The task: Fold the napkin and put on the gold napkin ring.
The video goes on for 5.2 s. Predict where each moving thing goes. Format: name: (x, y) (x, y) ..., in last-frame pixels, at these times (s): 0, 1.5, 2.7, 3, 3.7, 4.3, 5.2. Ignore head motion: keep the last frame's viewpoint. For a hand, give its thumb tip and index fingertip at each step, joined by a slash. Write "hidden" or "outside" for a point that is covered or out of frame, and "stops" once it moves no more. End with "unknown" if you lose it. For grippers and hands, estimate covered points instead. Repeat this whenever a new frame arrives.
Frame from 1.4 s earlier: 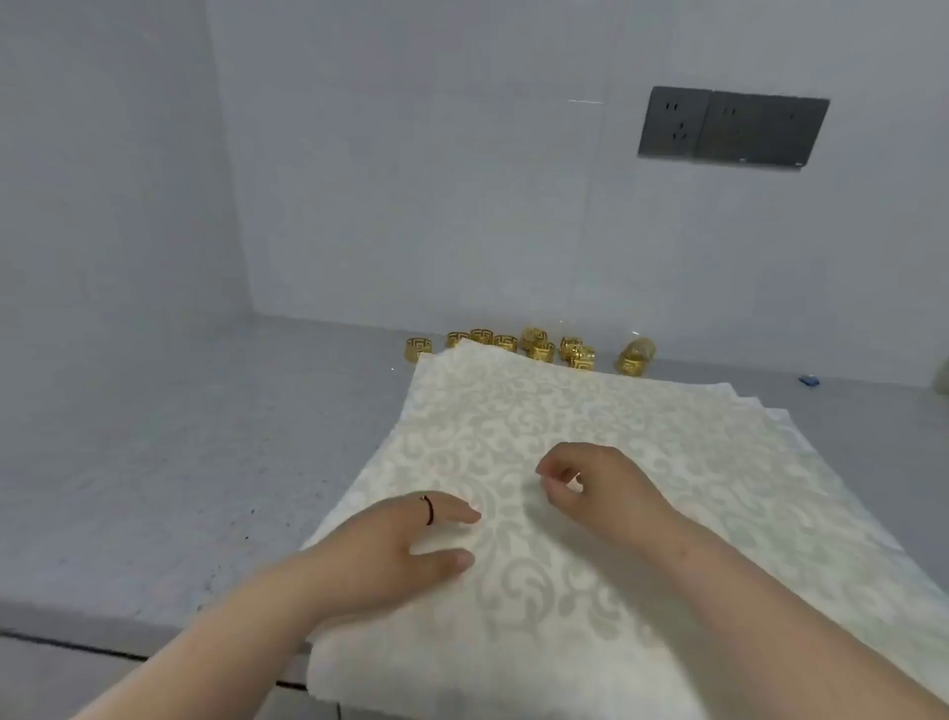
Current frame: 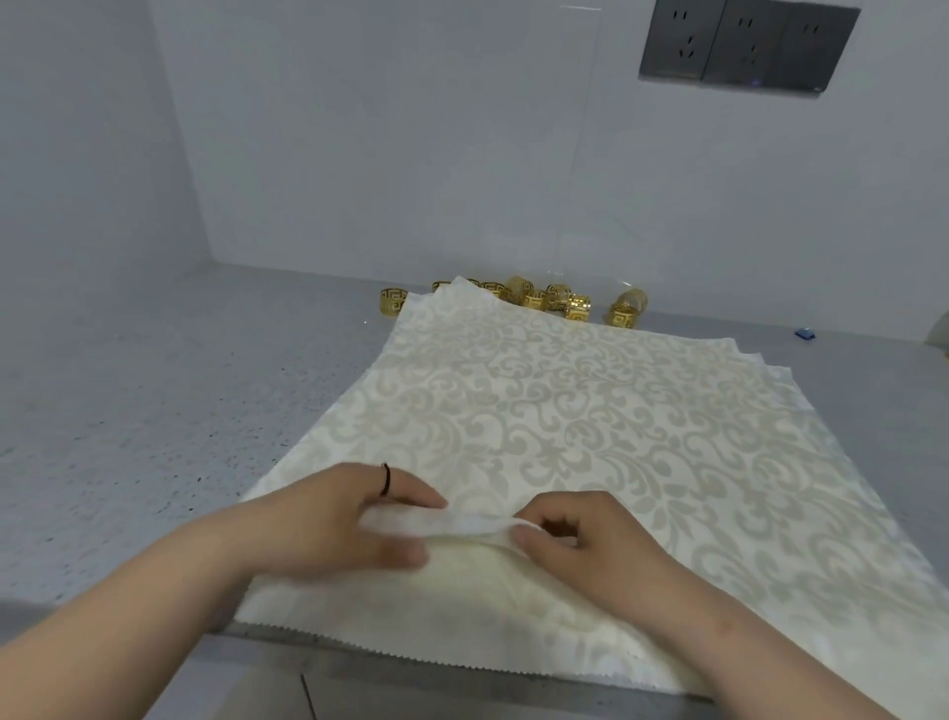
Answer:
cream patterned cloth napkin: (571, 460) (529, 449) (525, 441) (535, 454) (532, 463) (520, 464) (493, 440)
left hand: (440, 584)/(451, 512) (312, 417)/(296, 408) (451, 463)/(455, 410) (472, 514)/(456, 524) (371, 503)/(363, 452) (450, 439)/(453, 408) (453, 435)/(432, 367)
right hand: (503, 521)/(505, 555) (728, 441)/(740, 444) (599, 423)/(599, 415) (470, 510)/(472, 505) (482, 422)/(481, 402) (503, 408)/(500, 403) (546, 323)/(558, 338)

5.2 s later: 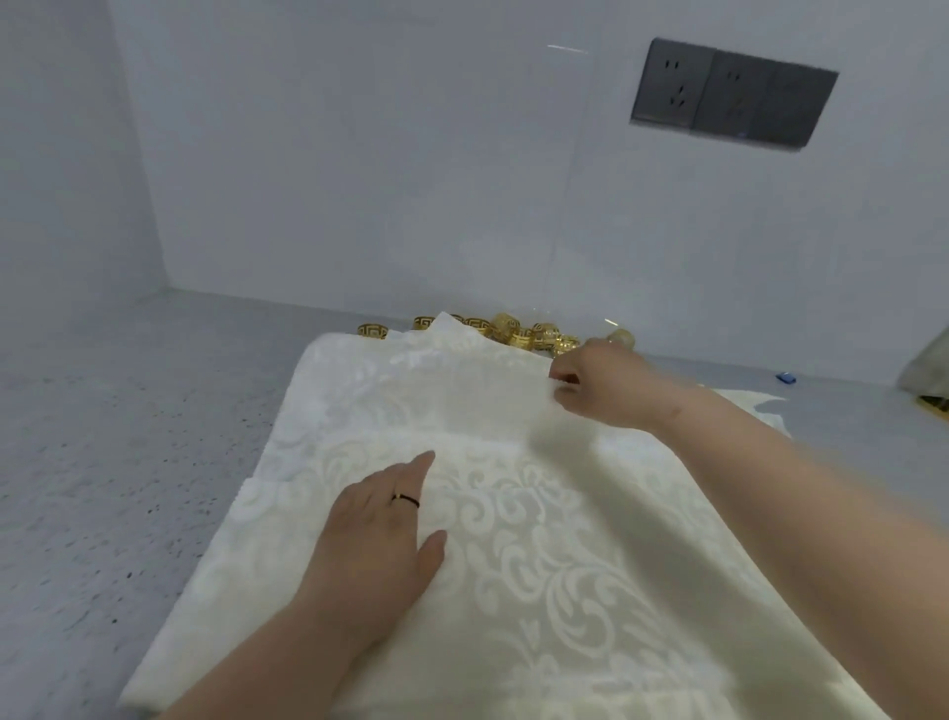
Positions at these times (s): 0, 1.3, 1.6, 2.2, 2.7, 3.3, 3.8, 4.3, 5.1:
cream patterned cloth napkin: (497, 512) (544, 593) (554, 605) (533, 590) (533, 588) (516, 599) (514, 599) (442, 567) (600, 579)
left hand: (454, 513)/(429, 428) outside/(219, 676) (352, 566)/(380, 512) (468, 523)/(441, 466) (362, 512)/(333, 460) (300, 487)/(289, 488) (292, 623)/(269, 596) (270, 342)/(257, 371) (561, 498)/(573, 464)
right hand: (556, 377)/(573, 396) (740, 713)/(675, 646) outside/(674, 644) (479, 535)/(483, 473) (690, 529)/(706, 491) (512, 587)/(499, 513) (507, 587)/(495, 512) (395, 574)/(386, 550) (662, 535)/(658, 541)

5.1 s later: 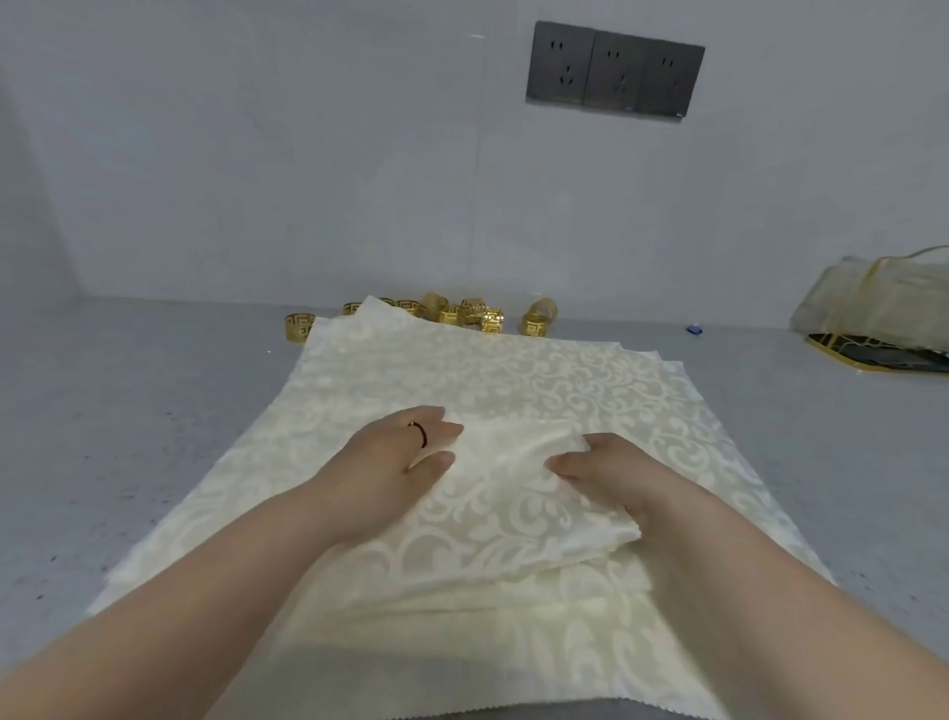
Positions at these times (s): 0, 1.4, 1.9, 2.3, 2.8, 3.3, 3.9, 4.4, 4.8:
cream patterned cloth napkin: (489, 505) (493, 528) (471, 536) (468, 527) (454, 482) (394, 443) (385, 511) (371, 529) (378, 501)
left hand: (449, 441)/(465, 414) (420, 473)/(405, 423) (412, 497)/(403, 426) (394, 471)/(372, 405) (405, 504)/(407, 475) (337, 439)/(348, 437) (290, 492)/(315, 456) (286, 618)/(311, 614) (290, 518)/(220, 568)
right hand: (542, 463)/(537, 468) (585, 527)/(605, 477) (482, 479)/(498, 431) (449, 458)/(444, 392) (411, 399)/(413, 399) (441, 332)/(432, 331) (445, 464)/(460, 407) (414, 673)/(375, 533) (460, 542)/(471, 571)

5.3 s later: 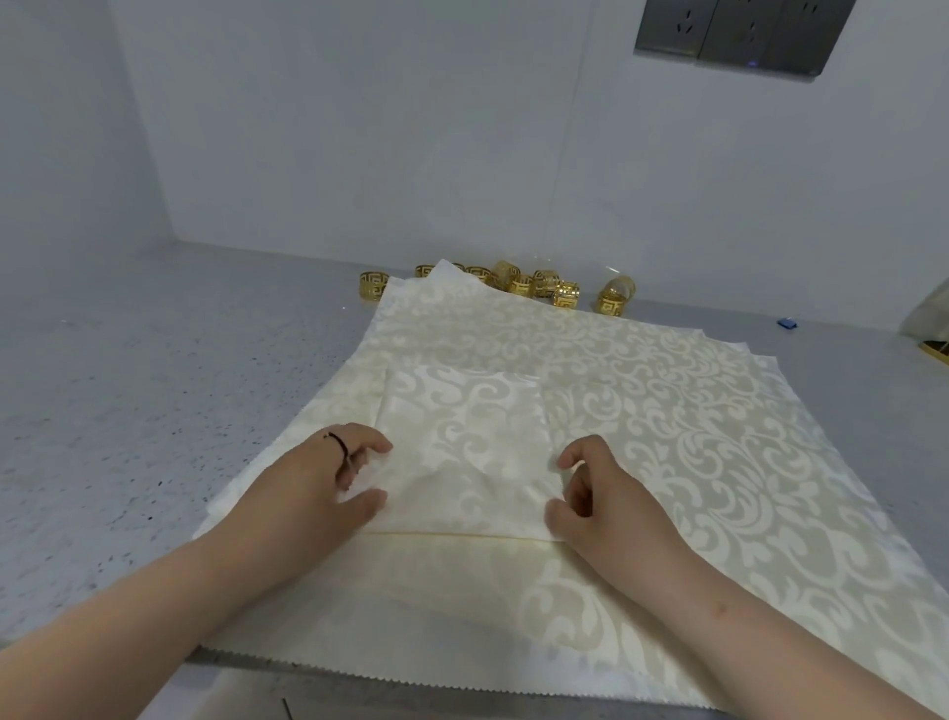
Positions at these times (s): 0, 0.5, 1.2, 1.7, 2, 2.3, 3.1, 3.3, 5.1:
cream patterned cloth napkin: (463, 463) (457, 462) (462, 430) (463, 413) (463, 405) (468, 404) (456, 424) (459, 424) (431, 359)
left hand: (391, 482)/(401, 455) (389, 514)/(403, 494) (417, 396)/(407, 400) (400, 403)/(410, 386) (398, 368)/(395, 359) (420, 406)/(410, 408) (409, 376)/(417, 352) (497, 444)/(500, 430) (441, 347)/(436, 325)
right hand: (546, 496)/(546, 470) (537, 549)/(527, 520) (531, 426)/(541, 410) (526, 424)/(524, 399) (523, 385)/(530, 385) (529, 426)/(526, 406) (510, 398)/(518, 395) (507, 400)/(517, 402) (571, 300)/(577, 270)

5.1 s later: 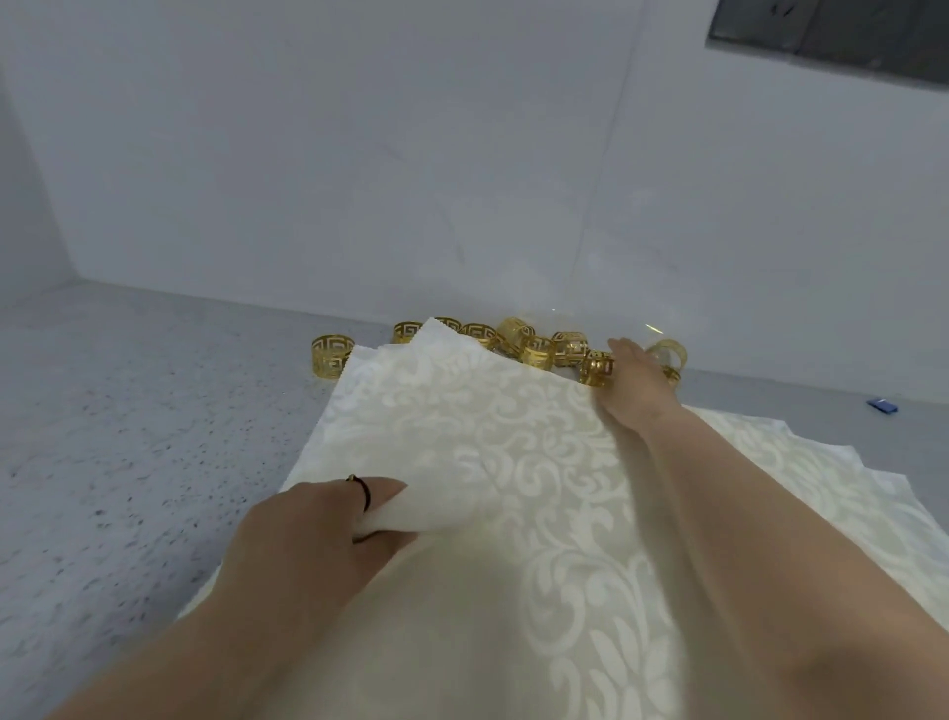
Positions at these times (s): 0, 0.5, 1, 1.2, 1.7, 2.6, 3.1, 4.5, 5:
cream patterned cloth napkin: (400, 508) (394, 496) (383, 584) (378, 613) outside (409, 675) (432, 634) (463, 654) (477, 627)
gold napkin ring: (598, 368) (603, 360) (538, 591) (550, 623) (560, 677) (520, 707) (516, 686) (425, 689) (430, 691)
left hand: (418, 491)/(412, 443) (396, 482)/(406, 433) (425, 567)/(441, 604) (418, 604)/(399, 677) outside (477, 697)/(456, 672) (477, 640)/(465, 655) (467, 682)/(480, 559) (472, 679)/(480, 559)
right hand: (604, 378)/(610, 335) (596, 374)/(609, 347) (498, 600)/(505, 548) (501, 635)/(519, 561) (524, 692)/(523, 589) (499, 710)/(490, 621) (473, 701)/(484, 594) (576, 562)/(627, 638) (561, 652)/(532, 566)

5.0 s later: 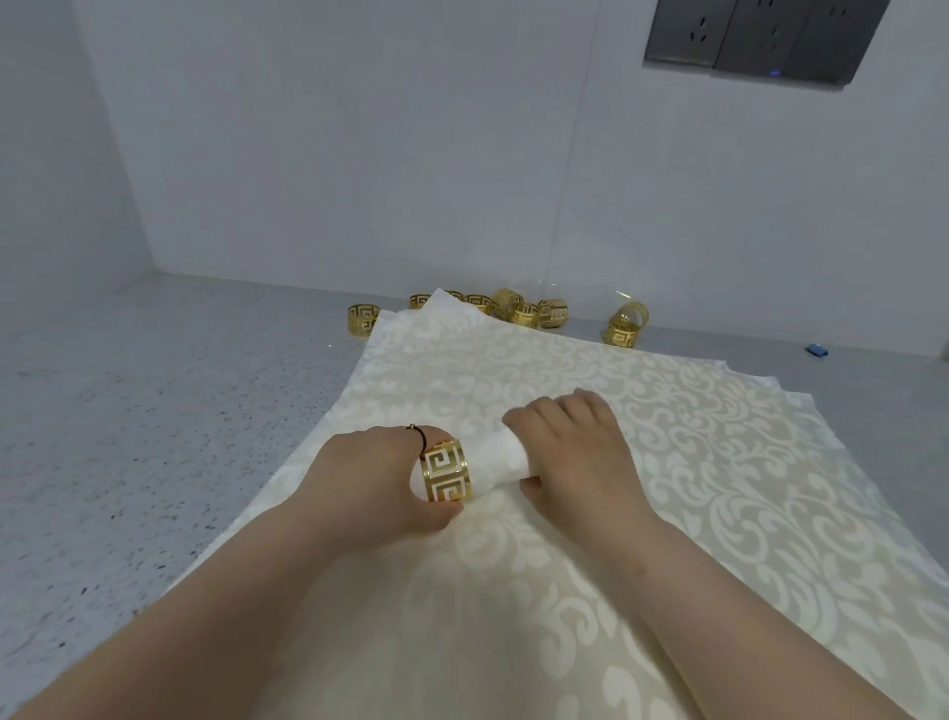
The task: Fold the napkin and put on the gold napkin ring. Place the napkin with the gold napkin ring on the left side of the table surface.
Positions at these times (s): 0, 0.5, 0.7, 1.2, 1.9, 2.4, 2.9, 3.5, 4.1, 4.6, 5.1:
cream patterned cloth napkin: (474, 463) (475, 493) (470, 497) (454, 506) (404, 434) (203, 307) (183, 275) (190, 267) (188, 258) (180, 257) (180, 257)
gold napkin ring: (445, 472) (464, 495) (467, 497) (478, 503) (420, 435) (219, 310) (188, 279) (189, 269) (193, 262) (178, 256) (178, 256)
left hand: (471, 483)/(476, 421) (498, 527)/(495, 441) (462, 545)/(465, 398) (378, 504)/(393, 448) (330, 448)/(320, 385) (159, 320)/(153, 287) (142, 283)/(137, 260) (154, 294)/(158, 283) (192, 269)/(193, 272) (171, 263)/(175, 252) (344, 480)/(326, 455)
right hand: (532, 486)/(510, 429) (553, 514)/(512, 470) (529, 514)/(495, 433) (468, 527)/(453, 472) (454, 456)/(451, 412) (250, 315)/(253, 294) (217, 280)/(222, 268) (227, 282)/(239, 261) (219, 304)/(231, 272) (237, 270)/(245, 284) (376, 364)/(371, 331)

